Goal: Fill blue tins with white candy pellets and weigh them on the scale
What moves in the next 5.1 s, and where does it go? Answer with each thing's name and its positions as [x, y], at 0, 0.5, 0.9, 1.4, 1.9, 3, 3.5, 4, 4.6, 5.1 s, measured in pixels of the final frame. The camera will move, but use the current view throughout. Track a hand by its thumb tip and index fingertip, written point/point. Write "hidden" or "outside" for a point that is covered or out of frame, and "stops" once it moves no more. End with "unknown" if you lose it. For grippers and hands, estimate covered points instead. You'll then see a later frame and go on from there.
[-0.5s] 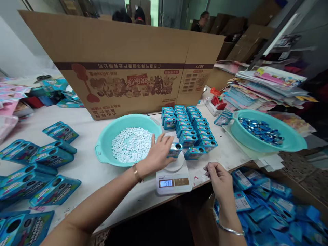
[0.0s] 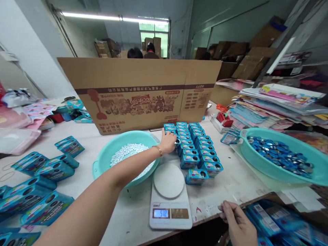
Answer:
blue candy tin: hidden outside outside outside [89, 219] [169, 177] [165, 177] [169, 174] [169, 173] [166, 175]
blue candy tin: hidden outside outside outside [88, 205] [96, 203] stops
handful of white pellets: hidden hidden hidden hidden [120, 175] [208, 164] [206, 171] [181, 165] [180, 161] [202, 168]
left hand: [172, 144]/[175, 139] [116, 197]/[97, 168] outside outside [95, 219]/[90, 211] [169, 182]/[170, 163] [164, 180]/[161, 155] [173, 181]/[170, 166] [175, 178]/[171, 170] [168, 182]/[165, 164]
right hand: [222, 203]/[221, 207] [138, 173]/[142, 164] [113, 171]/[112, 167] [112, 182]/[115, 183] [114, 176]/[118, 176] [208, 152]/[210, 156] [210, 157]/[208, 162] [186, 146]/[183, 154] [184, 147]/[182, 155] [202, 154]/[203, 163]

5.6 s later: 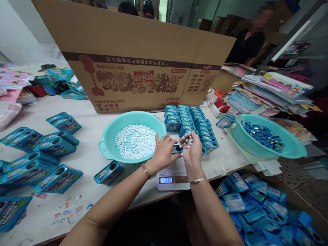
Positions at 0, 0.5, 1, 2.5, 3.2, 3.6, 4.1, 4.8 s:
handful of white pellets: [189, 142] [182, 144] hidden hidden hidden hidden hidden hidden
left hand: [181, 154]/[177, 145] [180, 153]/[176, 146] [174, 157]/[171, 142] [174, 164]/[175, 148] [147, 167]/[146, 155] [139, 182]/[138, 170] stops
right hand: [193, 130]/[191, 136] [187, 132]/[186, 138] [193, 131]/[192, 137] [181, 156]/[177, 149] [197, 135]/[198, 137] [189, 133]/[189, 134] [190, 134]/[188, 134] [185, 140]/[182, 138]

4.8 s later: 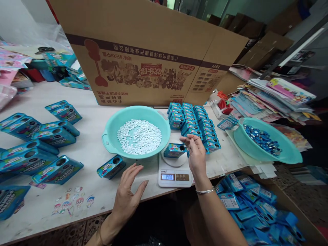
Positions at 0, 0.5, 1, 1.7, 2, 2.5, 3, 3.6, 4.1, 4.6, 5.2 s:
blue candy tin: [175, 150] [175, 150] [175, 150] [175, 150] [175, 150] [175, 150] [175, 150] [176, 151] [177, 151] [178, 150] [180, 124]
left hand: [143, 180]/[143, 168] [143, 181]/[143, 170] [144, 182]/[144, 170] [138, 188]/[138, 174] [142, 188]/[142, 174] [146, 181]/[147, 168] [166, 158]/[169, 141] [171, 155]/[174, 139] [170, 152]/[171, 135] [173, 152]/[175, 136] [182, 130]/[182, 125]
right hand: [192, 139]/[189, 137] [192, 140]/[189, 138] [164, 133]/[162, 130] [157, 137]/[156, 136] [184, 144]/[182, 146] [206, 143]/[202, 143] [227, 171]/[223, 168] [188, 146]/[185, 145] [193, 142]/[191, 142] [198, 143]/[195, 142] [216, 170]/[211, 171]

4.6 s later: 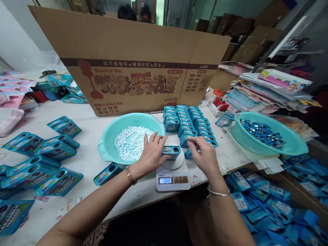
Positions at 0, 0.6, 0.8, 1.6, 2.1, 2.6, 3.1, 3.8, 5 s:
blue candy tin: [171, 152] [175, 126] [172, 129] stops
blue candy tin: [108, 174] hidden hidden [107, 175] [74, 190] [77, 183] [113, 194] [172, 154] [173, 150]
blue candy tin: [59, 182] [59, 182] [59, 182] [59, 182] [59, 182] [64, 176] [103, 185] [113, 187] [113, 187]
handful of white pellets: hidden hidden hidden hidden [132, 156] [143, 135] [148, 135] [203, 145] [198, 142]
left hand: [167, 155]/[168, 138] [176, 132]/[176, 127] [177, 127]/[177, 112] [108, 179]/[108, 171] [78, 189]/[75, 183] [80, 182]/[74, 177] [115, 193]/[112, 186] [172, 159]/[169, 152] [170, 156]/[166, 138]
right hand: [189, 143]/[186, 142] [213, 169]/[209, 170] [211, 170]/[208, 170] [121, 158]/[123, 156] [130, 160]/[132, 161] [140, 126]/[140, 129] [150, 127]/[147, 128] [206, 135]/[206, 140] [204, 129]/[200, 136]

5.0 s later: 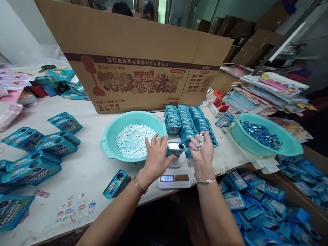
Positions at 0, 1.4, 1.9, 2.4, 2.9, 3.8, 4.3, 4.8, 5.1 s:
handful of white pellets: [200, 141] [192, 137] hidden hidden hidden hidden hidden hidden hidden
left hand: [172, 154]/[169, 137] [183, 151]/[179, 140] [183, 151]/[180, 141] [175, 158]/[171, 142] [169, 155]/[168, 143] [170, 141]/[169, 143] [128, 141]/[126, 131] [175, 154]/[176, 137] [180, 147]/[180, 142]
right hand: [207, 129]/[203, 136] [195, 128]/[192, 135] [193, 129]/[192, 133] [218, 141]/[219, 145] [215, 158]/[215, 163] [177, 141]/[178, 144] [197, 131]/[190, 134] [210, 173]/[207, 175] [190, 158]/[190, 162]

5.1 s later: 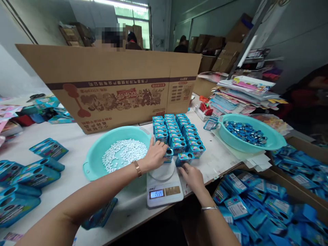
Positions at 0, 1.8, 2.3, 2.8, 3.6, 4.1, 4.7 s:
blue candy tin: [166, 154] [163, 143] [163, 143] [163, 143] [163, 143] [163, 143] hidden
blue candy tin: [14, 207] [14, 207] [14, 207] [9, 210] [1, 215] [44, 233] [42, 240]
blue candy tin: [17, 192] [17, 192] [17, 192] [12, 195] [4, 200] [46, 216] [39, 222]
blue candy tin: [185, 159] [182, 153] [182, 153] [182, 153] [182, 153] [182, 153] hidden
teal basin of white pellets: [119, 154] [119, 154] [120, 152] [94, 145] stops
white digital scale: [163, 183] [163, 178] [159, 182] [132, 193] [134, 191] stops
right hand: [180, 167]/[181, 171] [174, 163]/[174, 165] [166, 168]/[170, 165] [141, 173]/[146, 171] [124, 172]/[127, 175] [87, 148]/[93, 147] [76, 156]/[82, 155]

